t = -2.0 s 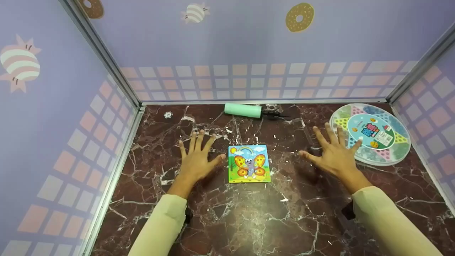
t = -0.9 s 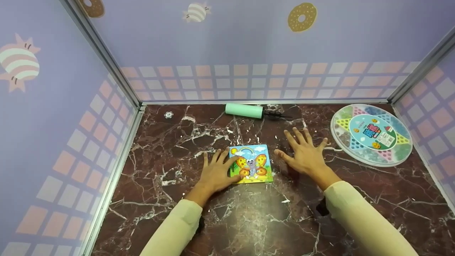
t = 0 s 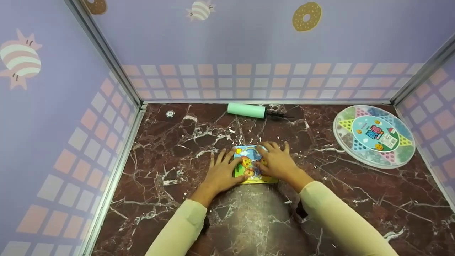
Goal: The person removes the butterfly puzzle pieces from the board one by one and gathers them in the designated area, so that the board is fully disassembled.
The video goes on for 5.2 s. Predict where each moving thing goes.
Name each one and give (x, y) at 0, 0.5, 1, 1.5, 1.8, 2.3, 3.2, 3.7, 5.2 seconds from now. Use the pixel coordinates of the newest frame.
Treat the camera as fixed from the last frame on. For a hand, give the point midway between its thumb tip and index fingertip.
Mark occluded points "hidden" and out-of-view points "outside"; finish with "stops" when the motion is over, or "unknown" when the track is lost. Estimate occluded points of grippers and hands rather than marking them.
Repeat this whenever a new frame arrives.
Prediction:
puzzle piece with yellow sun: (241, 151) (241, 151) (241, 151) (239, 149) (238, 149) (238, 149) (240, 149) (243, 150) (284, 145)
right hand: (251, 152) (243, 155) (241, 152) (239, 151) (238, 151) (237, 149) (236, 149) (240, 150) (282, 148)

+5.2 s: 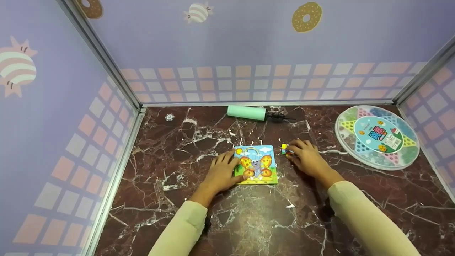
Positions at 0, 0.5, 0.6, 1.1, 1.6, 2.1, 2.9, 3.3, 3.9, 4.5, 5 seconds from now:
right hand: (283, 150) (284, 151) (284, 152) (283, 152) (282, 150) (270, 149) (257, 151) (252, 150) stops

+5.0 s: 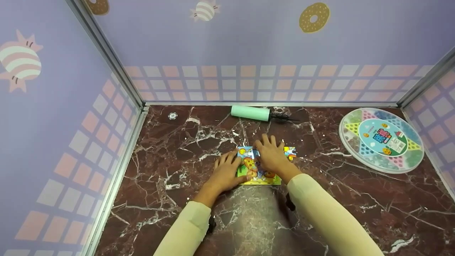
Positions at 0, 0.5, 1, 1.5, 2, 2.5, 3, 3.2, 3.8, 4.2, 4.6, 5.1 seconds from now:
puzzle piece with rainbow: (256, 153) (256, 152) (255, 152) (254, 152) (254, 152) (254, 152) (255, 153) (255, 153) (260, 152) (267, 151) (272, 151) (279, 151)
right hand: (253, 149) (252, 150) (251, 150) (251, 150) (249, 150) (250, 150) (250, 150) (251, 152) (255, 152) (260, 151) (266, 150) (273, 149)

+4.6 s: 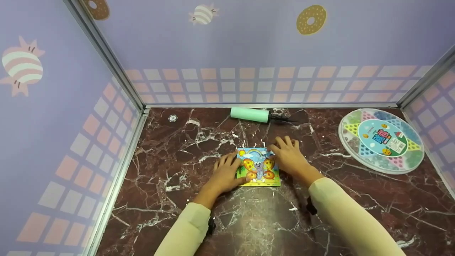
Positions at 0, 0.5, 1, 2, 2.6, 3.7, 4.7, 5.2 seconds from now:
puzzle piece with rainbow: (272, 152) (278, 152) (284, 152) (300, 152) (305, 153) (301, 153) stops
right hand: (265, 151) (273, 150) (279, 150) (296, 150) (301, 149) (297, 152) stops

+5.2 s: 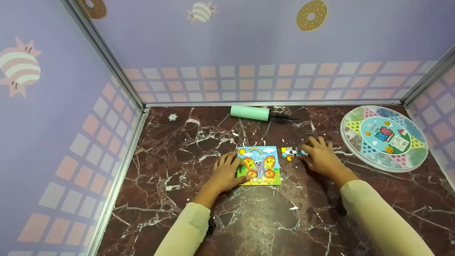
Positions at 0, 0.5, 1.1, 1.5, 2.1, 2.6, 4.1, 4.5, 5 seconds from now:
right hand: (296, 150) (290, 149) (279, 150) (272, 152) (268, 151) (267, 150) (262, 152) stops

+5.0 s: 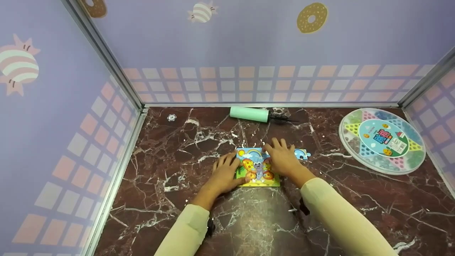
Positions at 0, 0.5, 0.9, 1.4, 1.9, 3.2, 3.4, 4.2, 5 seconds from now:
puzzle piece with white cloud: (266, 154) (266, 153) (266, 154) (266, 154) (266, 154) (267, 153) (267, 153) (268, 154) (275, 156)
right hand: (262, 153) (262, 152) (262, 151) (262, 152) (262, 153) (262, 156) (261, 156) (262, 158) (271, 160)

